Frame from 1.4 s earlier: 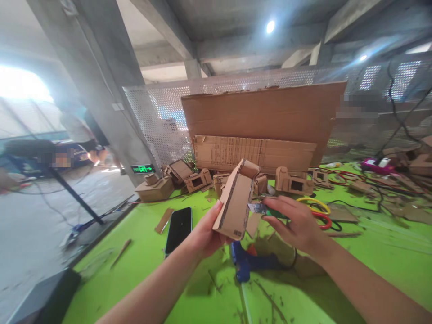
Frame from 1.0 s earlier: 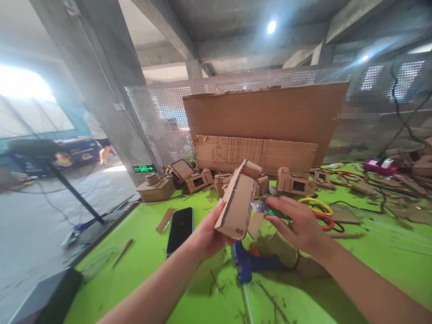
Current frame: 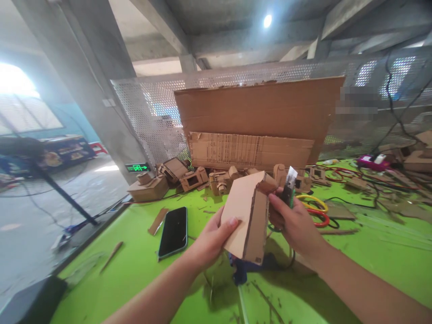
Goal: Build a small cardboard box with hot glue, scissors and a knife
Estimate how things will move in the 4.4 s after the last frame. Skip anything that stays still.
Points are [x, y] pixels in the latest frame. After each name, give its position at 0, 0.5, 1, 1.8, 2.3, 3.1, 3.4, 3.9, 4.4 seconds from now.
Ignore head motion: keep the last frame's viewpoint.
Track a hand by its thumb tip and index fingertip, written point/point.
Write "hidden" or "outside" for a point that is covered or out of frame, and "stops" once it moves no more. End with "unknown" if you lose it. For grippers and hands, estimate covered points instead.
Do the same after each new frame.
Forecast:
small cardboard box: [247, 216] [236, 207] [240, 199] [239, 226] [247, 234] [244, 228] [240, 223] [237, 221] [235, 220]
green utility knife: [288, 191] [292, 188] [288, 193] [265, 220] [274, 213] [277, 207] [277, 210] [274, 217] [270, 214]
left hand: [238, 217]/[242, 206] [224, 204]/[242, 223] [209, 204]/[224, 221] [224, 204]/[245, 217] [238, 209]/[239, 208] [232, 205]/[234, 206] [226, 202]/[231, 205] [223, 200]/[229, 204] [225, 201]/[226, 201]
right hand: [269, 195]/[273, 197] [274, 197]/[274, 180] [266, 205]/[268, 192] [257, 227]/[262, 227] [257, 213]/[270, 221] [257, 213]/[262, 218] [256, 218]/[259, 217] [254, 221]/[260, 228] [253, 217]/[260, 226]

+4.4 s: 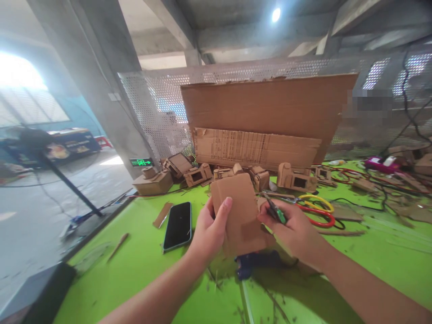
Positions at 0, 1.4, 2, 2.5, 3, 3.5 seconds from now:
small cardboard box: [240, 216] [250, 228] [249, 228] [246, 222] [245, 222] [239, 215]
green utility knife: [276, 212] [287, 195] [292, 191] [281, 202] [277, 206] [279, 207]
left hand: [231, 197]/[231, 197] [239, 204]/[239, 202] [236, 201]/[241, 207] [235, 200]/[235, 199] [235, 201]/[234, 197] [228, 195]/[230, 198]
right hand: [258, 214]/[265, 223] [267, 204]/[266, 204] [272, 201]/[271, 202] [258, 212]/[263, 213] [259, 212]/[263, 214] [261, 213]/[265, 221]

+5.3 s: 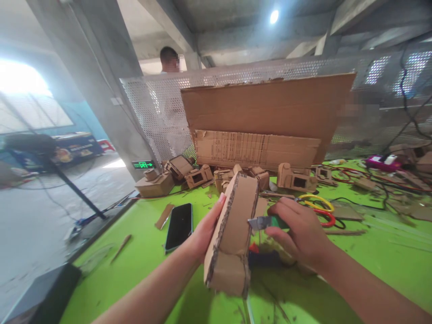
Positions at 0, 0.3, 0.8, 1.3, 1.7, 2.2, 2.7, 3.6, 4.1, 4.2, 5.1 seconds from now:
small cardboard box: hidden [242, 252] [230, 221] [232, 230] [239, 251] [231, 227] [231, 227] [235, 225] [239, 245] [255, 263] [236, 222]
green utility knife: [270, 222] [297, 191] [263, 238] [268, 230] [294, 191] [259, 245] [261, 244] [267, 233] [278, 207] [298, 190] [269, 219]
right hand: [266, 228]/[271, 221] [294, 191]/[294, 200] [261, 250]/[263, 238] [262, 243]/[268, 228] [291, 195]/[290, 200] [260, 257]/[263, 248] [259, 260]/[263, 238] [266, 244]/[265, 233] [274, 211]/[275, 209] [286, 192]/[287, 197] [256, 222]/[259, 230]

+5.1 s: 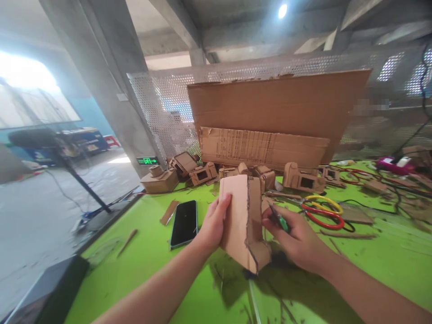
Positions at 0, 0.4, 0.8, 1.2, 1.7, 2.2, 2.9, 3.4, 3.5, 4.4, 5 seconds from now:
small cardboard box: [243, 221] [231, 202] [223, 189] [216, 189] [212, 192] stops
green utility knife: [279, 220] [278, 199] [279, 204] [289, 212] [291, 214] [311, 211] stops
blue hot glue gun: [255, 268] [255, 268] [255, 268] [255, 268] [255, 268] [256, 255] [257, 234] [265, 205] [268, 203] [259, 219] [260, 211]
right hand: [263, 222]/[265, 230] [277, 205]/[275, 196] [283, 209]/[276, 200] [294, 211]/[286, 208] [296, 212]/[290, 217] [269, 268]/[262, 250] [269, 245]/[260, 228] [269, 222]/[267, 207] [270, 216]/[271, 201] [265, 233]/[262, 218] [265, 225]/[262, 205]

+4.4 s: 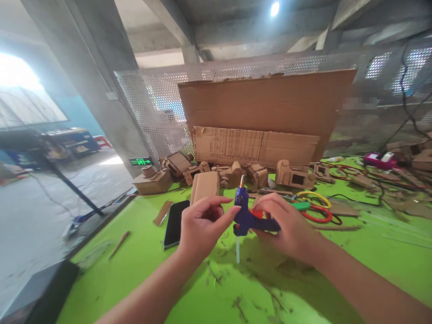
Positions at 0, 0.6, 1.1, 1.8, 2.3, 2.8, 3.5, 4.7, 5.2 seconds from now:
blue hot glue gun: [248, 215] [250, 207] [263, 195] [258, 200] [259, 201] [261, 196] [256, 202] hidden [259, 202]
left hand: [238, 208]/[232, 203] [226, 199]/[227, 197] [230, 203]/[228, 200] [239, 211]/[242, 210] [236, 209]/[239, 201] [244, 217]/[237, 221] [233, 206]/[234, 206] [242, 216]/[246, 215] [244, 215]/[240, 218]
right hand: [257, 229]/[253, 215] [257, 221]/[253, 202] [268, 198]/[256, 208] [265, 205]/[256, 215] [265, 206]/[256, 216] [268, 200]/[259, 212] [263, 209]/[256, 217] unknown

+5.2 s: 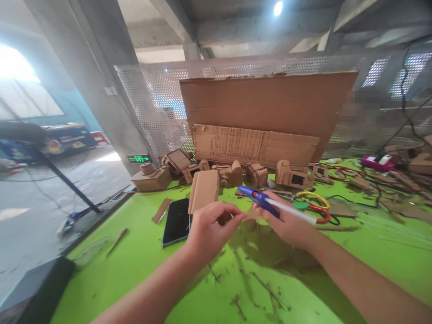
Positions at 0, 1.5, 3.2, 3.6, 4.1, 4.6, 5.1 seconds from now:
blue hot glue gun: [260, 201] [268, 222] [269, 226] stops
small rectangular cardboard piece: [342, 208] [342, 208] [331, 202] [317, 173] [259, 213] [264, 201] [269, 202]
left hand: [243, 213]/[240, 217] [275, 287]/[268, 288] [279, 280]/[277, 291] [266, 236]/[263, 241] [255, 218]/[250, 208] [256, 224]/[257, 250] [272, 264]/[268, 277]
right hand: [258, 210]/[256, 207] [262, 204]/[269, 214] [324, 196]/[327, 197] [322, 165]/[321, 164] [264, 198]/[268, 198] [271, 190]/[269, 190] [277, 184]/[271, 186]

